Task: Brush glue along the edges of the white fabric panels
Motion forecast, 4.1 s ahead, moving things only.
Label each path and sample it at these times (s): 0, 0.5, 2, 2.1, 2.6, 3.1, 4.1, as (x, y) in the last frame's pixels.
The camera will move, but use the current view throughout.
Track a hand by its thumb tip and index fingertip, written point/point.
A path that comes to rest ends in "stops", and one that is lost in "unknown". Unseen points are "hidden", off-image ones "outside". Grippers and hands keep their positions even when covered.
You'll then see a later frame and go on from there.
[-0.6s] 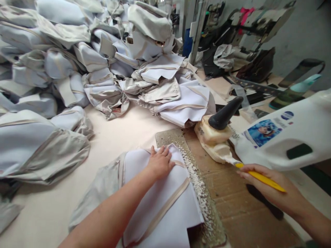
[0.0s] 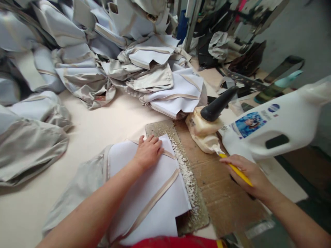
yellow-handled glue brush: (234, 167) hidden (176, 137) (178, 141) (188, 147) (192, 156) (204, 176)
left hand: (164, 148)/(163, 146) (165, 149)/(164, 144) (165, 150)/(162, 150) (164, 150)/(162, 150) (164, 151)/(163, 149) (170, 169)/(170, 166) (172, 172)/(172, 167)

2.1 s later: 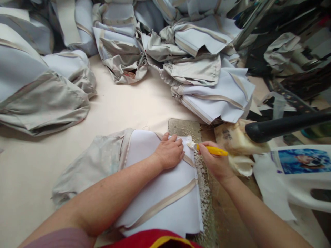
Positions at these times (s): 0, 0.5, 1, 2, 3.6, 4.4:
yellow-handled glue brush: (208, 149) (217, 160) (221, 173) (232, 201) (285, 245) (305, 234)
white and grey fabric bag: (141, 181) (141, 181) (141, 181) (141, 181) (144, 187) (150, 153)
left hand: (186, 152)/(181, 150) (185, 153)/(182, 149) (189, 175)/(188, 171) (190, 179)/(188, 173) (153, 151)/(153, 142) (148, 188)/(158, 174)
right hand: (201, 146)/(199, 149) (209, 155)/(207, 159) (211, 167)/(209, 173) (220, 195)/(216, 201) (275, 234)/(258, 228) (289, 214)/(281, 213)

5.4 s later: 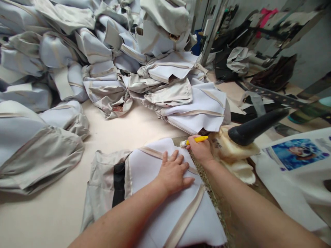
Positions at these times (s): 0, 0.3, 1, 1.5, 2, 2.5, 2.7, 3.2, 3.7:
yellow-handled glue brush: (194, 141) (197, 143) (202, 148) (211, 165) (220, 171) (224, 183) (225, 183) (248, 209) outside
left hand: (195, 181)/(189, 169) (194, 182)/(189, 167) (194, 181)/(187, 163) (193, 180)/(190, 170) (193, 179)/(188, 173) (194, 179)/(190, 171) (194, 179)/(190, 171) (202, 202)/(201, 195) (203, 221)/(200, 215)

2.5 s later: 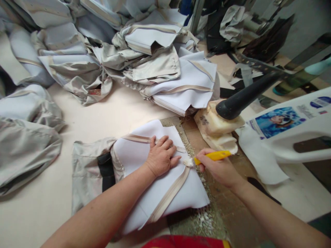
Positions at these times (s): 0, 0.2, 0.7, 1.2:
yellow-handled glue brush: (208, 158) (209, 158) (228, 178) (238, 219)
left hand: (180, 158)/(177, 151) (180, 158)/(177, 151) (187, 177)/(187, 171) (189, 192)/(186, 188)
right hand: (201, 155)/(203, 165) (199, 154)/(200, 163) (212, 171)/(214, 184) (223, 207)/(227, 225)

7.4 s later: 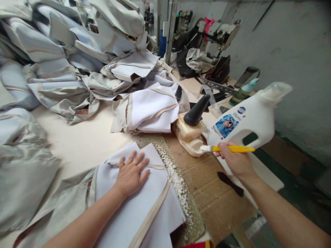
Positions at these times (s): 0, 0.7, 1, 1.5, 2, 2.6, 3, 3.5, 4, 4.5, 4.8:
yellow-handled glue brush: (228, 149) (231, 163) (227, 164) (162, 146) (166, 161) (174, 171) (172, 168) (175, 170) (182, 178) (191, 199) (204, 236)
right hand: (219, 145)/(217, 151) (216, 156)/(215, 159) (213, 160)/(215, 159) (152, 143)/(158, 149) (157, 160)/(165, 168) (164, 168)/(170, 176) (164, 165)/(168, 171) (168, 168)/(172, 176) (174, 175)/(177, 183) (181, 193)/(186, 206) (192, 228)/(199, 246)

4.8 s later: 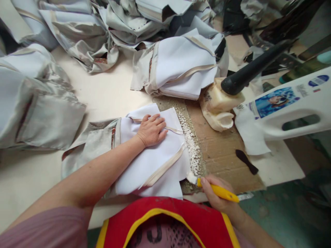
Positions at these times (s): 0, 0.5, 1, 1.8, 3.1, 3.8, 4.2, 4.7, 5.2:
yellow-handled glue brush: (213, 188) (222, 189) (251, 167) hidden (207, 122) (203, 125) (207, 130) (215, 137) (224, 181)
white and grey fabric bag: (132, 153) (137, 155) (114, 114) (145, 152) stops
left hand: (167, 131)/(166, 126) (152, 117)/(146, 107) (109, 61)/(107, 72) (180, 142)/(179, 128) (179, 137)/(178, 126) stops
right hand: (203, 181)/(205, 193) (211, 179)/(213, 192) (240, 161)/(233, 156) unknown

